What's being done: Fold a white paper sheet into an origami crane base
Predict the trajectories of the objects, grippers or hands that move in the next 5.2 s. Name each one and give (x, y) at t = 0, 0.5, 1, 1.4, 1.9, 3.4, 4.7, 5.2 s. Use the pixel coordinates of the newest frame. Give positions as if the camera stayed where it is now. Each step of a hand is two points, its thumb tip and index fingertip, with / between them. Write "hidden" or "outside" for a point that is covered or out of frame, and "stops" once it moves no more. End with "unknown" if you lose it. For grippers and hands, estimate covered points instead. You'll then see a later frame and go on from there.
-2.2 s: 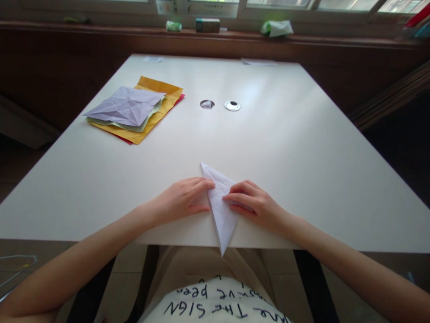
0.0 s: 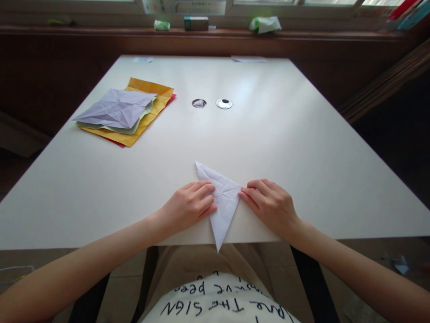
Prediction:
folded white origami paper: (221, 199) (221, 198) (219, 180) (218, 179) (225, 174) (214, 165) (206, 147) (206, 149)
left hand: (215, 206)/(213, 202) (219, 221)/(229, 206) (220, 204)/(226, 192) (216, 225)/(225, 192) (217, 193)/(224, 188) (209, 177)/(205, 144) (218, 146)/(199, 114) (219, 148)/(198, 120)
right hand: (244, 192)/(246, 195) (231, 215)/(243, 194) (235, 196)/(243, 185) (236, 199)/(241, 183) (236, 214)/(230, 199) (227, 162)/(224, 161) (213, 162)/(210, 134) (221, 152)/(208, 131)

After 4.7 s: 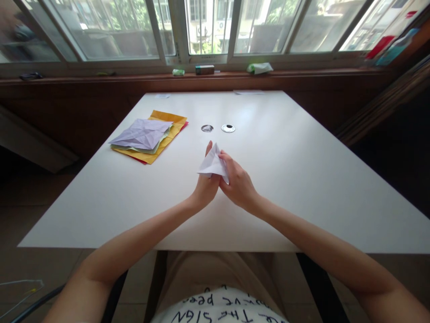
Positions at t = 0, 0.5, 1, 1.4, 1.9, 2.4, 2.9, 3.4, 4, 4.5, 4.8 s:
folded white origami paper: (214, 164) (214, 166) (224, 168) (226, 166) (226, 170) (215, 173) (219, 185) (218, 173) (218, 169) (216, 161) (220, 165)
left hand: (223, 163)/(209, 141) (224, 165)/(208, 145) (217, 165)/(216, 146) (213, 170)/(221, 154) (214, 154)/(218, 147) (212, 153)/(209, 153) (217, 156)/(214, 160) (215, 157)/(211, 164) (211, 151)/(205, 158) (217, 158)/(214, 155) (224, 164)/(221, 159)
right hand: (220, 175)/(217, 154) (226, 168)/(216, 152) (235, 164)/(223, 149) (238, 164)/(229, 152) (235, 163)/(228, 155) (232, 166)/(224, 156) (221, 166)/(222, 172) (226, 160)/(227, 166) (229, 154)/(229, 161) (227, 155)/(227, 161) (226, 158)/(229, 163)

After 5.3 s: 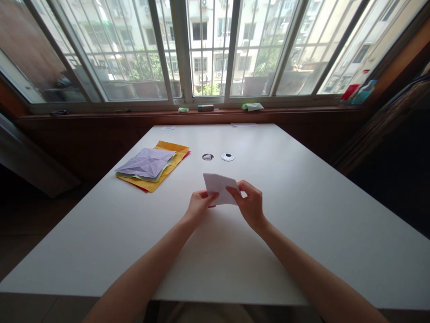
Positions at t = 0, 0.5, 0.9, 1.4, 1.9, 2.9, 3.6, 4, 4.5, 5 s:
folded white origami paper: (220, 188) (223, 186) (223, 185) (225, 185) (221, 191) (218, 187) (222, 180) (219, 180) (220, 176) (221, 181)
left hand: (221, 193)/(220, 194) (217, 192)/(218, 192) (215, 192)/(217, 190) (214, 192)/(214, 191) (222, 194)/(220, 192) (213, 187)/(213, 184) (218, 202)/(215, 170) (211, 185)/(208, 186) (208, 182)/(208, 184) (213, 186)/(209, 189)
right hand: (229, 186)/(232, 194) (232, 186)/(236, 194) (234, 186)/(236, 193) (236, 184)/(239, 192) (226, 189)/(226, 186) (231, 191)/(228, 186) (239, 190)/(235, 185) (236, 182)/(231, 179) (234, 182)/(232, 184) (233, 184)/(237, 190)

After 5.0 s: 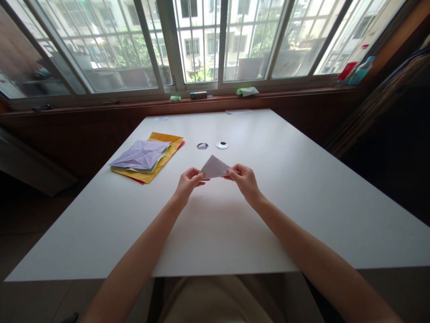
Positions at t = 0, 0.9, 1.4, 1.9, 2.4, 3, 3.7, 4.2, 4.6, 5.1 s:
folded white origami paper: (214, 168) (211, 174) (217, 168) (210, 170) (219, 180) (216, 178) (215, 167) (210, 184) (216, 194) (216, 186)
left hand: (207, 173)/(203, 176) (197, 165)/(199, 161) (208, 175)/(195, 158) (201, 168)/(202, 166) (212, 185)/(213, 172) (205, 174)/(208, 170) (206, 177)/(205, 173) (207, 174)/(204, 174) (214, 181)/(213, 180) (206, 175)/(209, 171)
right hand: (226, 169)/(230, 175) (228, 166)/(221, 169) (226, 171)/(225, 163) (222, 174)/(223, 165) (229, 173)/(225, 169) (225, 179)/(221, 168) (226, 174)/(227, 172) (226, 179)/(220, 180) (219, 181)/(220, 184) (229, 175)/(223, 170)

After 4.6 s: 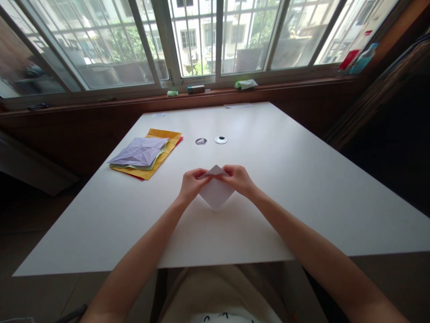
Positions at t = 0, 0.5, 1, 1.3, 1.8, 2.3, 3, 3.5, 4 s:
folded white origami paper: (216, 188) (215, 180) (212, 179) (214, 176) (216, 168) (211, 177) (213, 178) (209, 172) (210, 174)
left hand: (213, 175)/(212, 174) (205, 170)/(208, 166) (202, 170)/(202, 165) (205, 171)/(203, 167) (209, 175)/(209, 165) (202, 177)/(199, 157) (206, 179)/(209, 164) (216, 188)/(222, 181) (217, 187)/(222, 181)
right hand: (218, 175)/(219, 178) (228, 169)/(222, 165) (222, 171)/(222, 167) (224, 169)/(224, 166) (228, 165)/(229, 163) (222, 170)/(223, 168) (222, 178)/(212, 174) (223, 174)/(212, 171) (226, 175)/(211, 163)

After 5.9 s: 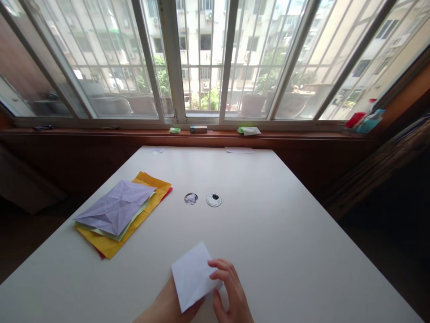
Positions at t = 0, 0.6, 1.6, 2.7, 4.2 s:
folded white origami paper: (196, 275) (185, 276) (189, 273) (188, 281) (193, 294)
left hand: (202, 302)/(210, 280) (194, 292)/(205, 279) (190, 294)/(200, 276) outside/(199, 281) outside/(204, 304)
right hand: (220, 295)/(212, 284) (206, 315)/(195, 300) (206, 294)/(196, 279) (208, 295)/(196, 295) (200, 301)/(191, 293)

